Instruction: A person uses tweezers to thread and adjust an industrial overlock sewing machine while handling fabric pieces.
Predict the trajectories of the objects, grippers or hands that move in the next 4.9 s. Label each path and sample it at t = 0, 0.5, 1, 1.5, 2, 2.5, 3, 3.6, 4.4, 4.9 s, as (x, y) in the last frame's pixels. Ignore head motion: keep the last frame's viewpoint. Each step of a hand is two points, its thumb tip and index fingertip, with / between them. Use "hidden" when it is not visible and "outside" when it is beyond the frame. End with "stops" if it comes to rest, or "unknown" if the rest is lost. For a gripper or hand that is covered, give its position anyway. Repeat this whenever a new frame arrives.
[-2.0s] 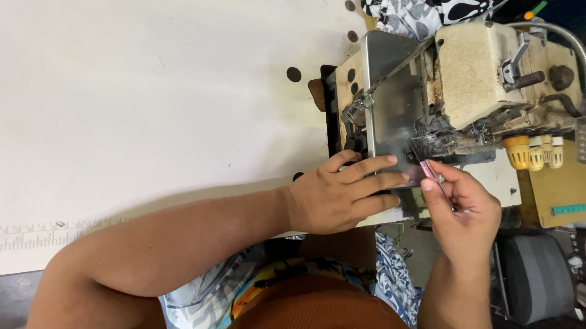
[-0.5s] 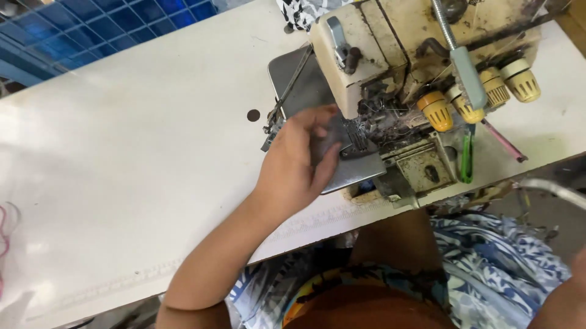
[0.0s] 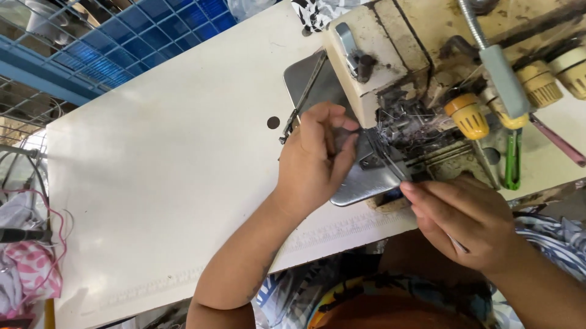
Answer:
pink thread snips: (555, 140) (555, 140) (555, 140) (555, 140) (555, 140) (555, 140) (555, 140) (433, 210) (417, 190) (522, 137)
metal tweezers: (403, 178) (402, 182) (403, 183) (402, 181) (407, 187) (478, 222) hidden hidden hidden hidden
white sewing thread: hidden (370, 133) (370, 133) (374, 135) (370, 153) (341, 134) (326, 158) (335, 161) (363, 146) (363, 146)
left hand: (351, 139)/(336, 114) (353, 139)/(342, 118) (353, 137)/(344, 117) (353, 137)/(350, 127) (361, 149)/(369, 148) (311, 136)/(313, 132) (291, 185)/(283, 171) (302, 184)/(302, 186) (289, 195)/(284, 196) (363, 236)/(363, 205)
right hand: (417, 205)/(406, 190) (402, 202)/(377, 194) (387, 199)/(372, 191) (393, 190)/(379, 192) (411, 196)/(397, 195) (500, 229)/(497, 204) outside/(581, 144) (418, 210)/(402, 177) (410, 209)/(392, 177) (512, 142)/(523, 121)

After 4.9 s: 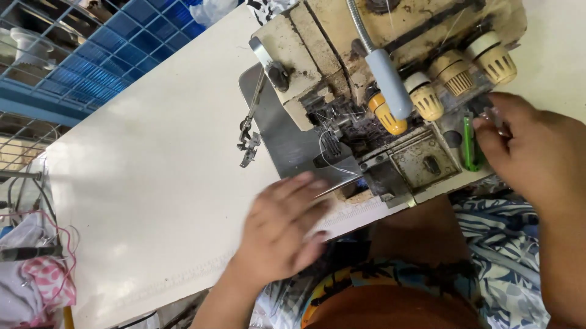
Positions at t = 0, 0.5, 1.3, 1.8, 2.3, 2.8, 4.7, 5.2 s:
pink thread snips: (490, 115) (513, 106) stops
metal tweezers: hidden (507, 209) (392, 154) (402, 152) (397, 149) (440, 144) hidden hidden
white sewing thread: (323, 154) (323, 154) (323, 154) (323, 154) (323, 154) (323, 154) hidden (427, 150)
left hand: (324, 233)/(321, 202) (293, 208)/(279, 161) (315, 217)/(308, 175) (310, 220)/(302, 178) (310, 221)/(306, 181) (313, 217)/(305, 174) (297, 135)/(290, 142) (395, 154)/(402, 147)
right hand: (482, 121)/(493, 98) (510, 185)/(494, 174) (405, 160)/(411, 151) (416, 158)/(425, 152) (417, 158)/(413, 155) (422, 152)/(423, 135) unknown

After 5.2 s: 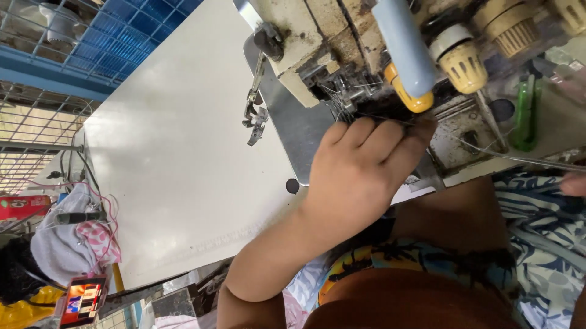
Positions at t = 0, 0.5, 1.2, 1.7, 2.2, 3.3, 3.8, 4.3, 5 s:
metal tweezers: hidden hidden (487, 192) (487, 203) (486, 216) hidden hidden hidden (533, 208)
white sewing thread: (449, 133) (395, 147) (409, 141) (453, 190) (392, 158) (416, 140) (381, 125) (375, 129) (383, 134)
left hand: (412, 135)/(421, 127) (432, 175)/(424, 178) (395, 193)/(398, 183) (434, 202)/(427, 197) (424, 234)/(420, 227) (430, 187)/(429, 178) (477, 196)/(482, 182) (452, 200)/(443, 194) (442, 174)/(446, 157)

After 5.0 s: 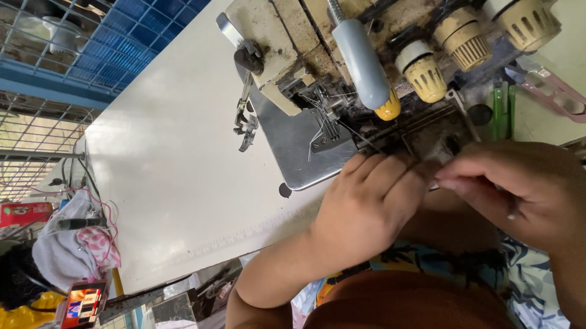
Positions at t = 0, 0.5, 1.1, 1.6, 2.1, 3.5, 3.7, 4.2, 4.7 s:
metal tweezers: (511, 210) (461, 210) (446, 194) (423, 197) (402, 200) (446, 116) stops
white sewing thread: (366, 141) (363, 165) (390, 139) (370, 154) (365, 157) (358, 120) stops
left hand: (422, 178)/(426, 162) (380, 243)/(385, 235) (349, 193)/(348, 192) (337, 171)/(334, 176) (332, 164)/(333, 177) (305, 191)/(304, 156) stops
right hand: (446, 181)/(438, 176) (398, 233)/(382, 229) (388, 202)/(381, 193) (533, 163)/(519, 146) (442, 218)/(427, 210) (416, 110)/(431, 99) (419, 109)/(427, 102) (417, 111)/(428, 104) (421, 113)/(439, 102)

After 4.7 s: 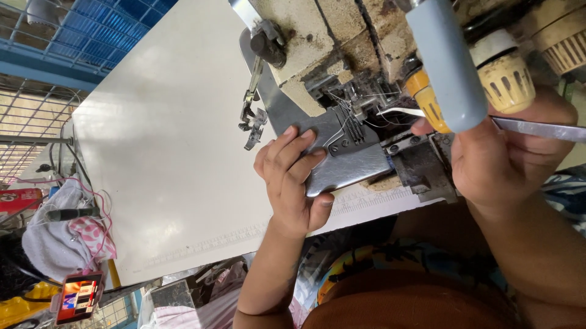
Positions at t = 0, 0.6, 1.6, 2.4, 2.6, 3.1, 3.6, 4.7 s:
metal tweezers: (499, 123) (495, 137) (446, 121) (463, 141) (461, 136) (460, 157) (533, 176) (560, 129)
white sewing thread: (390, 122) (377, 120) hidden hidden hidden (393, 122) (324, 89) hidden
left hand: (324, 200)/(321, 157) (326, 191)/(321, 157) (344, 134)/(334, 118) (334, 113)/(322, 129) (334, 113)/(322, 129) (328, 111)/(314, 129) (197, 136)/(200, 140) (352, 118)/(346, 107)
right hand: (467, 114)/(497, 104) (458, 127)/(462, 108) (430, 116)/(427, 92) (451, 137)/(445, 119) (438, 132)/(435, 117) (439, 155)/(430, 129) (492, 154)/(496, 146) (478, 221)/(474, 211)

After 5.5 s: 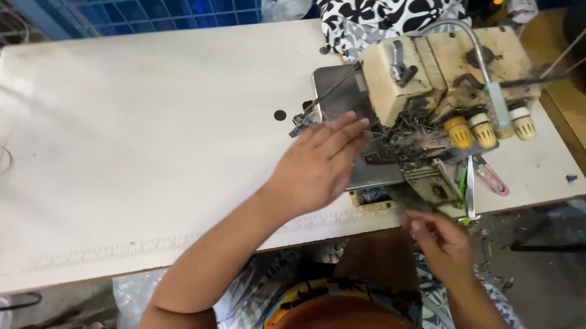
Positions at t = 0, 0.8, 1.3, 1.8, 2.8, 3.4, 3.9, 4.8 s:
pink thread snips: (490, 176) (490, 176) (490, 176) (490, 176) (490, 176) (490, 176) (510, 181) (327, 157)
metal presser foot arm: (306, 116) (306, 116) (304, 118) (355, 135) (380, 140) (380, 140) (380, 140) hidden
hinged machine front cover: (430, 186) (430, 159) stops
white sewing thread: (374, 133) (334, 149) (334, 148) hidden hidden (341, 107) (353, 130) (327, 120)
left hand: (349, 159)/(364, 134) (295, 165)/(296, 155) (298, 116)/(285, 123) (357, 131)/(346, 145) (423, 78)/(404, 62) (348, 96)/(358, 91) (340, 126)/(334, 131) (311, 155)/(304, 152)
right hand: (416, 225)/(409, 214) (450, 204)/(455, 198) (485, 221)/(483, 219) (432, 215)/(433, 211) (375, 159)/(399, 180) (452, 176)/(459, 179) (508, 188)/(508, 184) (335, 167)/(346, 166)

